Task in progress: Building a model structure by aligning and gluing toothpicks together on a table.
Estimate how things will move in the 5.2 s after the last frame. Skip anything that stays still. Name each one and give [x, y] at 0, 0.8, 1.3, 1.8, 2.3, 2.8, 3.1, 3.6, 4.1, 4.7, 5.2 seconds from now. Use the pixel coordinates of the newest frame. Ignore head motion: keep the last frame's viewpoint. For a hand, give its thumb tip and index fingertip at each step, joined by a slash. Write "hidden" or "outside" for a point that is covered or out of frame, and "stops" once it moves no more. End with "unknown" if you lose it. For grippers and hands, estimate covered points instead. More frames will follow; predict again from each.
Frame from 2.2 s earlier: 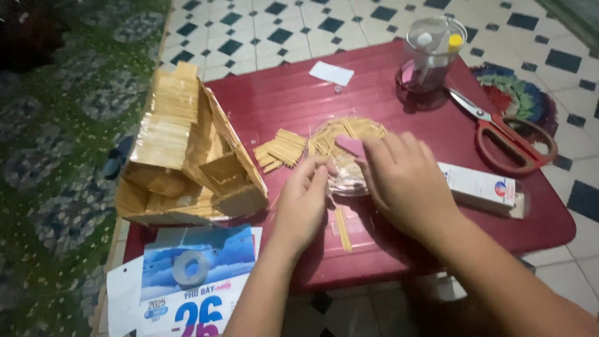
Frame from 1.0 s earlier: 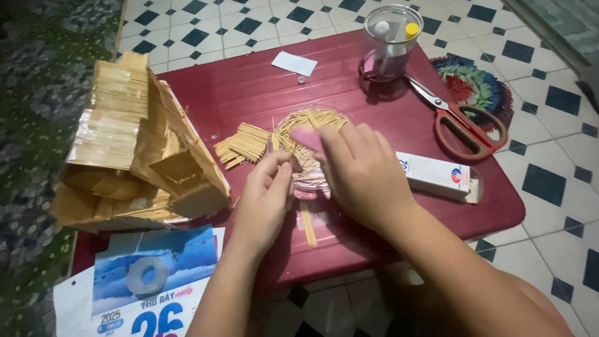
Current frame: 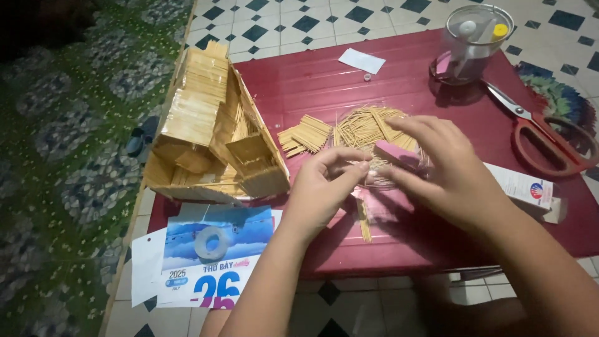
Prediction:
single toothpick: [366, 173] [364, 183] [371, 217] [367, 219] stops
left hand: [366, 166]/[371, 160] [364, 167]/[373, 165] [352, 207]/[349, 214] [355, 210]/[345, 219] [355, 209]/[344, 219] [353, 213]/[345, 219] [356, 213]/[345, 219] [351, 214]/[345, 221] [355, 213]/[345, 221] [355, 214]/[351, 216] [355, 216]/[358, 220]
right hand: [385, 175]/[385, 121] [381, 206]/[372, 152] [378, 245]/[365, 197] [375, 246]/[361, 202] [377, 248]/[362, 200] [379, 246]/[363, 199] [380, 249]/[365, 205] [378, 254]/[369, 220] [378, 251]/[370, 222] [376, 245]/[369, 212] [375, 242]/[369, 211]

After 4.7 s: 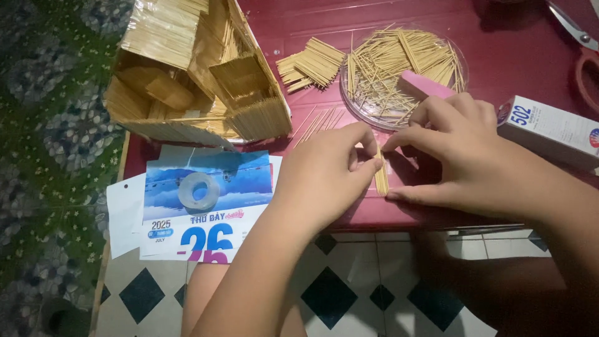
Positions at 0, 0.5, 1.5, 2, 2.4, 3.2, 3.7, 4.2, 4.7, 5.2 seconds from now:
left hand: [376, 161]/[369, 163] [375, 163]/[378, 169] [375, 162]/[381, 168] [373, 162]/[382, 166] [378, 159]/[380, 146] [379, 156]/[381, 153] [377, 164]/[377, 151] [379, 162]/[378, 149] stops
right hand: [395, 198]/[389, 160] [395, 195]/[390, 158] [397, 194]/[383, 153] [395, 205]/[378, 149] [396, 203]/[373, 144] [397, 203]/[369, 145] [398, 204]/[371, 147] [397, 203]/[384, 148] [395, 195]/[380, 140] [394, 197]/[389, 143]

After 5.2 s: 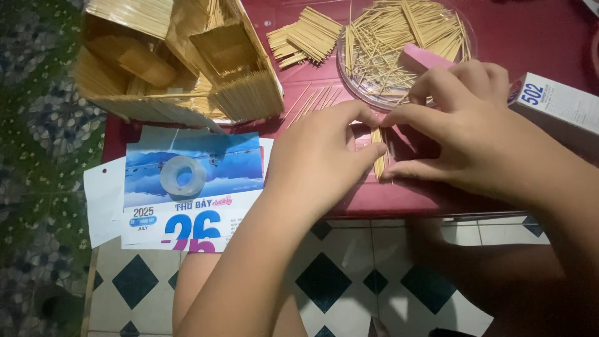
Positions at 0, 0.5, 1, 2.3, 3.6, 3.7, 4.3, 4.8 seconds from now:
right hand: [392, 182]/[388, 125] [399, 199]/[383, 135] [404, 184]/[385, 139] [399, 189]/[381, 125] [394, 181]/[385, 144] [392, 182]/[387, 145] [393, 180]/[386, 149] [400, 154]/[384, 150]

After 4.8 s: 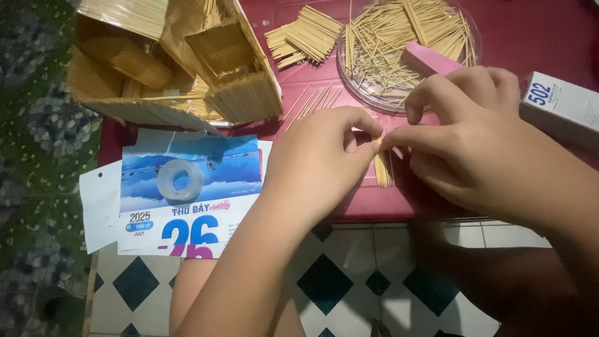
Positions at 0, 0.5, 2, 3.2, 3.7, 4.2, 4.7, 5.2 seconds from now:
pink foam wedge: [431, 60] [431, 60] hidden hidden outside [445, 27] [437, 32] outside
left hand: [380, 139]/[382, 140] [377, 142]/[383, 136] [366, 71]/[363, 75] [390, 39]/[395, 44] [403, 39]/[409, 33] [407, 24]/[415, 38] [379, 49]/[400, 50] [396, 41]/[408, 46]
right hand: [403, 157]/[386, 152] [409, 154]/[394, 135] [398, 81]/[391, 80] [416, 49]/[405, 27] [425, 21]/[418, 15] [426, 59]/[430, 32] [444, 55]/[463, 39] [475, 35]/outside

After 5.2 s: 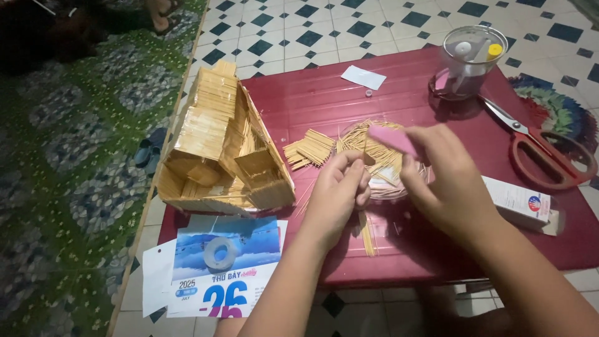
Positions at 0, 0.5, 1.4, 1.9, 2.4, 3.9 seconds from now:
pink foam wedge: [391, 139] [408, 135] [415, 133] [407, 134] [401, 141] [389, 157]
single toothpick: hidden hidden hidden hidden [317, 187] [360, 188]
left hand: [362, 161]/[371, 163] [364, 161]/[376, 157] [357, 179]/[357, 185] [313, 185]/[321, 189] [300, 224]/[309, 215] [355, 183]/[363, 191]
right hand: [406, 160]/[399, 139] [417, 155]/[418, 135] [423, 152]/[426, 132] [417, 155]/[420, 133] [412, 165]/[415, 140] [411, 178]/[401, 167]

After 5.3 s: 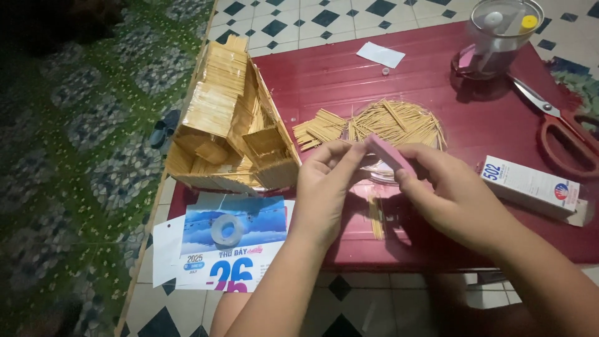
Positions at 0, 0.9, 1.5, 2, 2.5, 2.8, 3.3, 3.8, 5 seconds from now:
pink foam wedge: [390, 156] [404, 140] [396, 147] [413, 128] [410, 133] [414, 131] [403, 137] hidden [395, 147]
single toothpick: [365, 154] [378, 158] [377, 160] [378, 160] [380, 162] [380, 163] [377, 166] [381, 169] [388, 209]
left hand: [366, 143]/[367, 148] [375, 162]/[378, 167] [367, 162]/[375, 165] [367, 164]/[376, 166] [372, 166]/[375, 170] [376, 169]/[376, 172] [370, 164]/[374, 174] [379, 181]/[383, 190] [355, 203]/[362, 204]
right hand: [398, 172]/[381, 161] [423, 163]/[418, 153] [420, 164]/[416, 169] [429, 153]/[428, 150] [426, 154]/[422, 154] [427, 151]/[426, 138] [412, 159]/[420, 140] [385, 204]/[373, 146] [399, 243]/[377, 181]

